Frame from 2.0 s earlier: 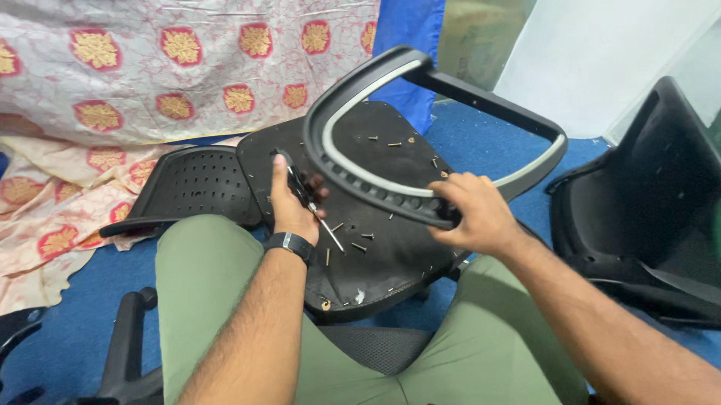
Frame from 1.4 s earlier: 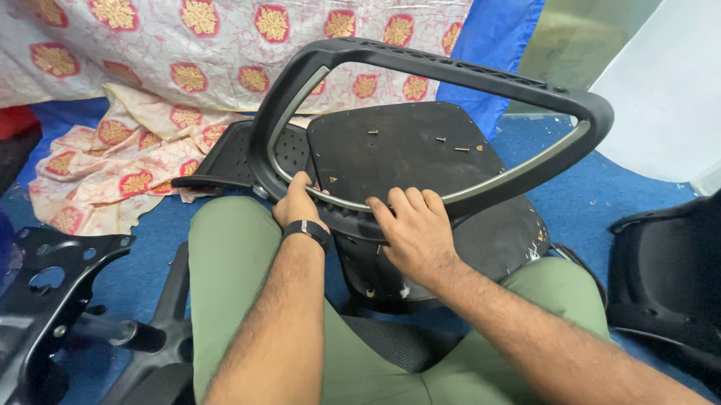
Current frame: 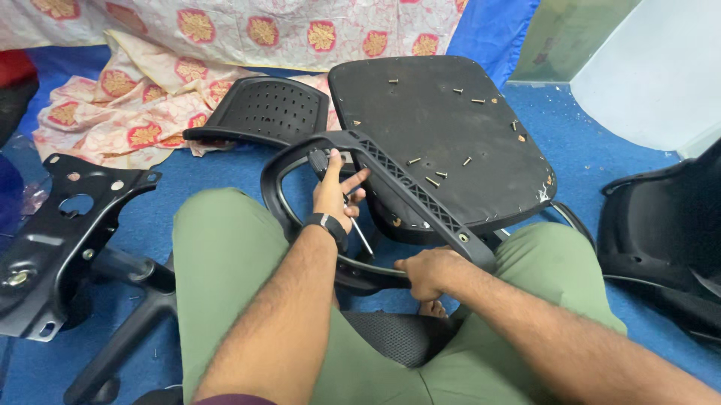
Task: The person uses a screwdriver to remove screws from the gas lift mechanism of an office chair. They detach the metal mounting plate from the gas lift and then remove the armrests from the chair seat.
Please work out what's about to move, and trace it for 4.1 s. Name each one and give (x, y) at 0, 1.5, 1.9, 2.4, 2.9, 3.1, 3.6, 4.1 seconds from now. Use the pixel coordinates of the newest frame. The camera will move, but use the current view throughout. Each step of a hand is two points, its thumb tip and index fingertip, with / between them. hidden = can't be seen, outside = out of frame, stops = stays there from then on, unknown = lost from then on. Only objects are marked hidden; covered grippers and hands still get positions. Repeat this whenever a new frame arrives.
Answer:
black loop armrest: (377, 208) (375, 205) (398, 214) (394, 209) (393, 206) (393, 209) (402, 214) (432, 223)
black-handled screwdriver: (338, 194) (351, 163) (370, 170) (363, 176) (363, 182) (371, 191) (380, 200) (421, 227)
left hand: (338, 148)/(351, 162) (377, 163)/(363, 175) (395, 170)/(381, 184) (387, 165)/(375, 178) (389, 174)/(367, 189) (397, 183)/(377, 194) (414, 194)/(391, 200) (447, 224)/(441, 228)
right hand: (426, 290)/(398, 266) (473, 229)/(473, 235) (501, 230)/(514, 236) (443, 270)/(502, 222) (452, 264)/(461, 224) (453, 263)/(458, 223) (472, 266)/(470, 225) (519, 249)/(530, 209)

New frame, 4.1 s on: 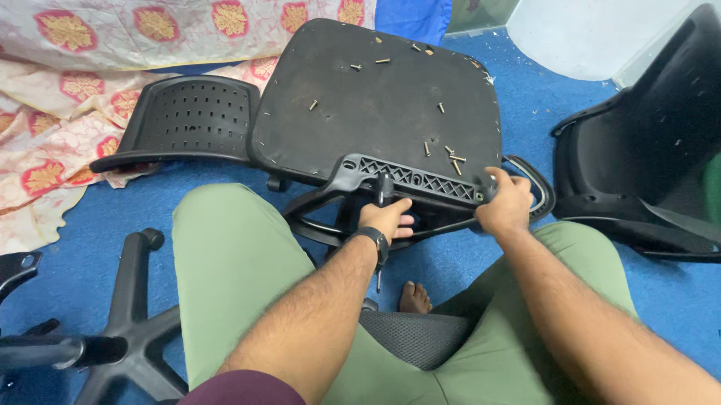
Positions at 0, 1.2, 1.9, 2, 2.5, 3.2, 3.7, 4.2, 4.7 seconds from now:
black loop armrest: (394, 202) (402, 215) (397, 214) (386, 212) stops
black-handled screwdriver: (384, 208) (480, 218) (468, 219) (449, 203) (424, 199) (433, 200) (431, 200) stops
small metal screw: (427, 149) (421, 164) (375, 171) (369, 172) (337, 177) (340, 181) (353, 193) stops
left hand: (408, 200)/(404, 206) (423, 168)/(424, 159) (381, 153)/(379, 148) (357, 157)/(355, 153) (333, 176)/(338, 172) (339, 174)/(340, 178) (350, 191)/(350, 187) stops
right hand: (483, 213)/(488, 170) (470, 198)/(471, 199) (445, 212)/(446, 205) (431, 217)/(436, 206) (422, 221)/(420, 188) stops

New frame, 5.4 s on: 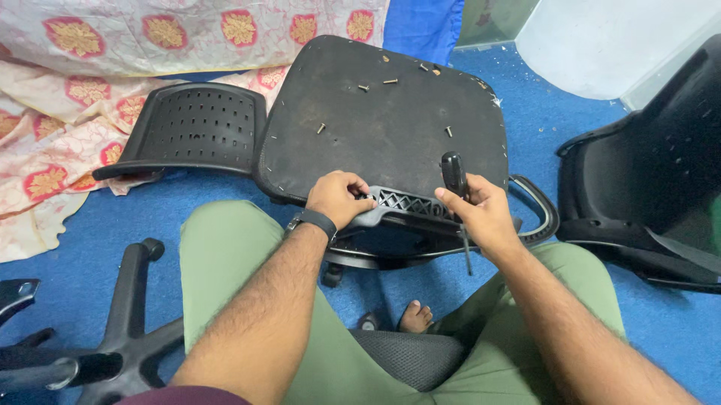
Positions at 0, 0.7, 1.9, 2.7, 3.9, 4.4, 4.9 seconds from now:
black-handled screwdriver: (457, 197) (422, 159) (391, 155) (387, 153) (391, 150) stops
right hand: (440, 196)/(444, 181) (416, 166)/(453, 115) (392, 156)/(407, 114) (396, 158)/(406, 124) (404, 147)/(422, 124) (402, 145)/(418, 121) (402, 144)/(417, 119)

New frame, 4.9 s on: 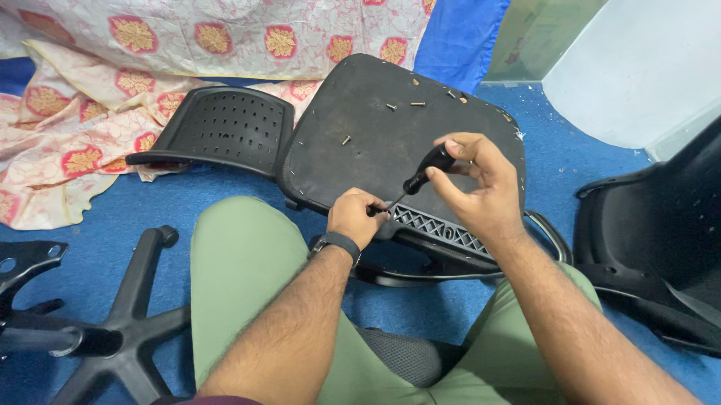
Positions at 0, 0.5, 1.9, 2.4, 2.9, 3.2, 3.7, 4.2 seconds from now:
right hand: (431, 173)/(448, 151) (428, 170)/(448, 154) (428, 174)/(444, 154) (426, 176)/(441, 159) stops

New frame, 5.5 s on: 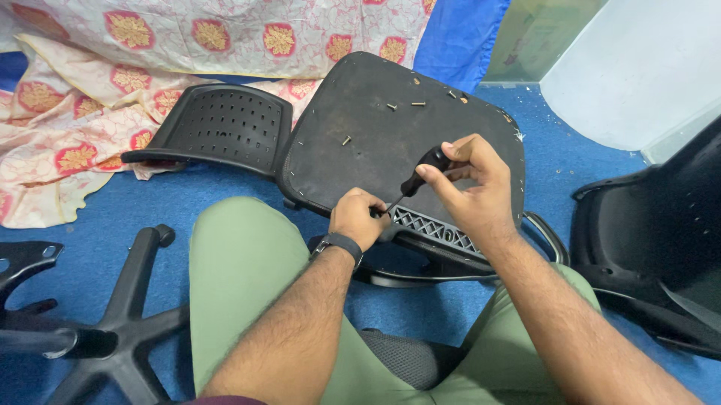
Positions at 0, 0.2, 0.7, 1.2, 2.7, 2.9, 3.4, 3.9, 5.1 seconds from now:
left hand: (387, 219)/(383, 209) (388, 219)/(382, 210) (387, 219)/(380, 211) (387, 220)/(383, 209) (388, 218)/(384, 207) (388, 217)/(382, 207) (371, 214)/(379, 191) (369, 212)/(380, 193) (375, 207)/(385, 191)

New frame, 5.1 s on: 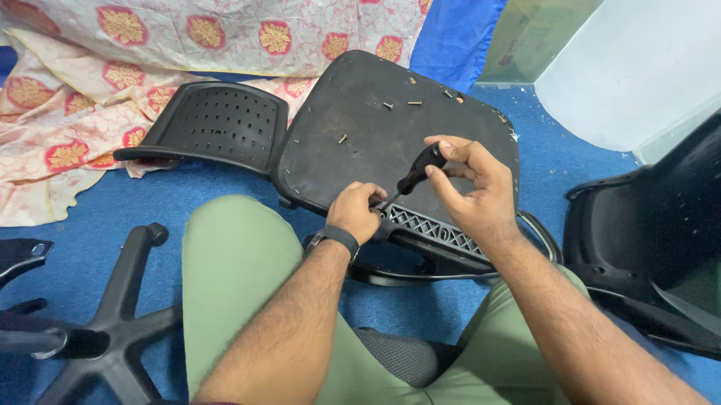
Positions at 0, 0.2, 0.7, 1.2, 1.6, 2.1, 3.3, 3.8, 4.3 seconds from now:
left hand: (373, 210)/(383, 193) (403, 187)/(412, 159) (434, 176)/(423, 141) (434, 175)/(426, 136) (439, 177)/(434, 151) (440, 175)/(440, 143) (435, 166)/(431, 145) (440, 165)/(431, 146) (449, 170)/(429, 151)

